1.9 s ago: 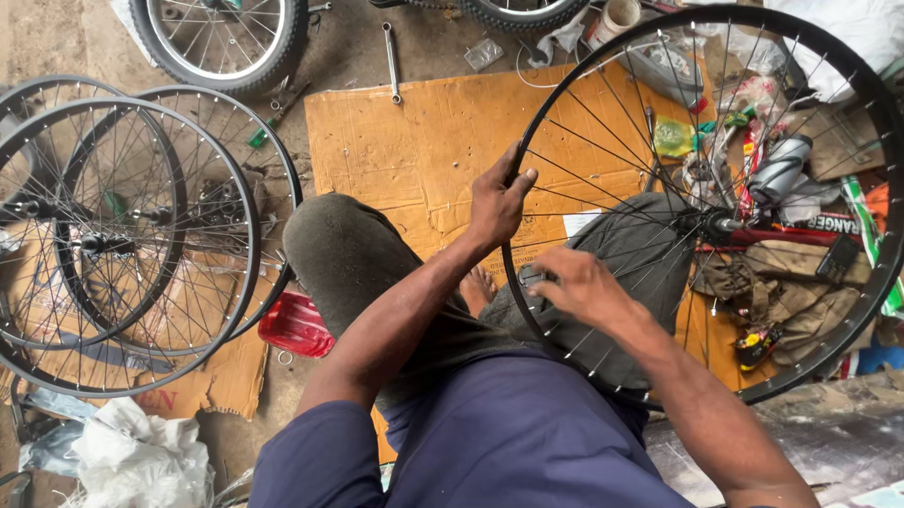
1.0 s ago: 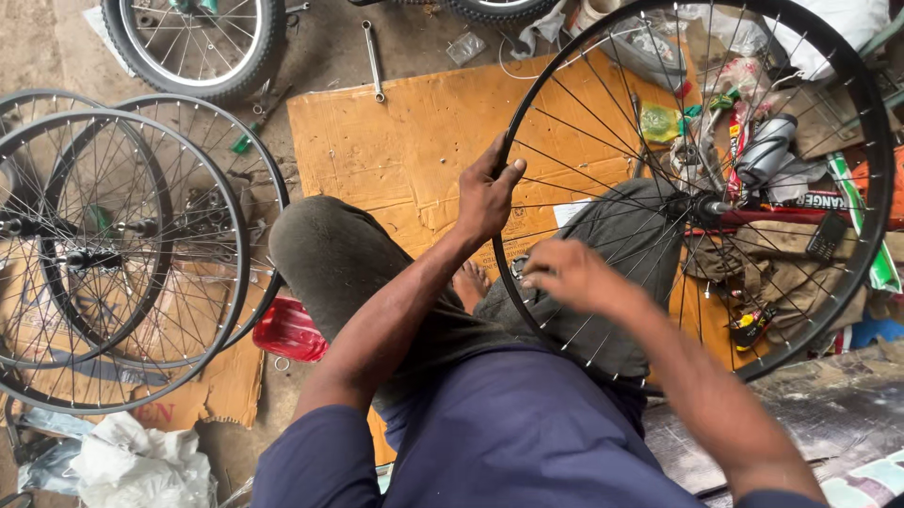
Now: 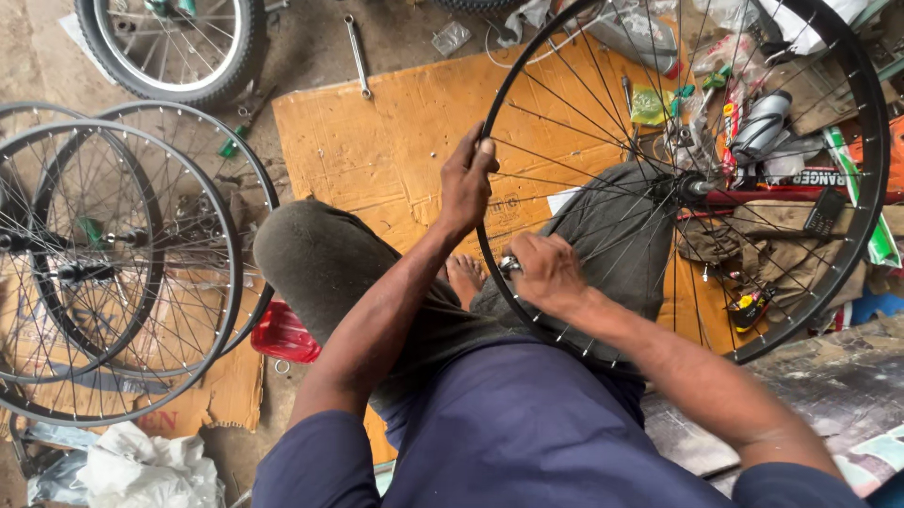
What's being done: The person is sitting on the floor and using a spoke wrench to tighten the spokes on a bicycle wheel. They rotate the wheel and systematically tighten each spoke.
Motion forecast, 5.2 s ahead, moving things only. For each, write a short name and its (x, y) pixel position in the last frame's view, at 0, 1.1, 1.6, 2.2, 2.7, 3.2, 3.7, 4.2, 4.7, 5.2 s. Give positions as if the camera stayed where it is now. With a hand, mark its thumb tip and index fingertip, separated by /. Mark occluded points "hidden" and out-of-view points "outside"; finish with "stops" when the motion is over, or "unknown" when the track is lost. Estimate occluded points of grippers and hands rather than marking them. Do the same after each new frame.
small metal spoke wrench: (508, 264) (509, 255) (506, 253) (514, 256) (512, 256) (504, 249) (506, 253) (513, 230) (497, 246) (500, 246)
left hand: (488, 144)/(483, 118) (502, 148)/(487, 120) (505, 149)/(489, 119) (505, 152)/(491, 122) (503, 151)/(489, 123) (501, 155)/(488, 126) (500, 152)/(486, 126) (511, 156)/(487, 123) (501, 150)/(487, 123) (501, 154)/(488, 125)
right hand: (516, 265)/(512, 250) (519, 271)/(522, 255) (515, 252)/(505, 233) (521, 259)/(515, 232) (527, 249)/(517, 237) (512, 256)/(512, 244) (511, 256)/(501, 231) (520, 237)/(515, 224) (511, 253)/(514, 239) (504, 254)/(501, 234)

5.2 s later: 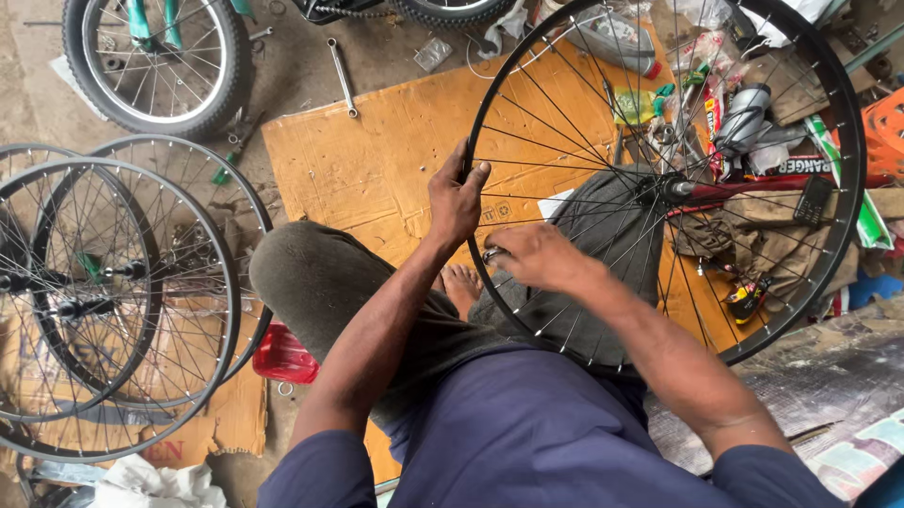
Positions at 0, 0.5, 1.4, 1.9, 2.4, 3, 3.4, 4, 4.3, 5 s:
black spoked bicycle wheel without tire: (665, 182) (665, 177) (626, 144) (544, 159) (499, 190) (477, 183) (472, 182) (470, 178) (471, 178) (479, 179)
small metal spoke wrench: (492, 255) (497, 248) hidden hidden hidden hidden hidden hidden (445, 231) hidden
left hand: (485, 165)/(471, 138) (488, 167)/(474, 136) (483, 118)/(457, 63) (571, 143)/(504, 59) (501, 223)/(435, 171) (462, 215)/(404, 176) (452, 214)/(392, 174) (462, 247)/(421, 215) (469, 254)/(422, 223) (481, 238)/(431, 211)
right hand: (496, 263)/(492, 244) (508, 274)/(502, 260) (496, 266)/(490, 220) (538, 209)/(538, 158) (451, 226)/(452, 214) (442, 230)/(451, 219) (418, 225)/(408, 209) (443, 235)/(436, 216) (457, 241)/(455, 225) (471, 222)/(460, 215)

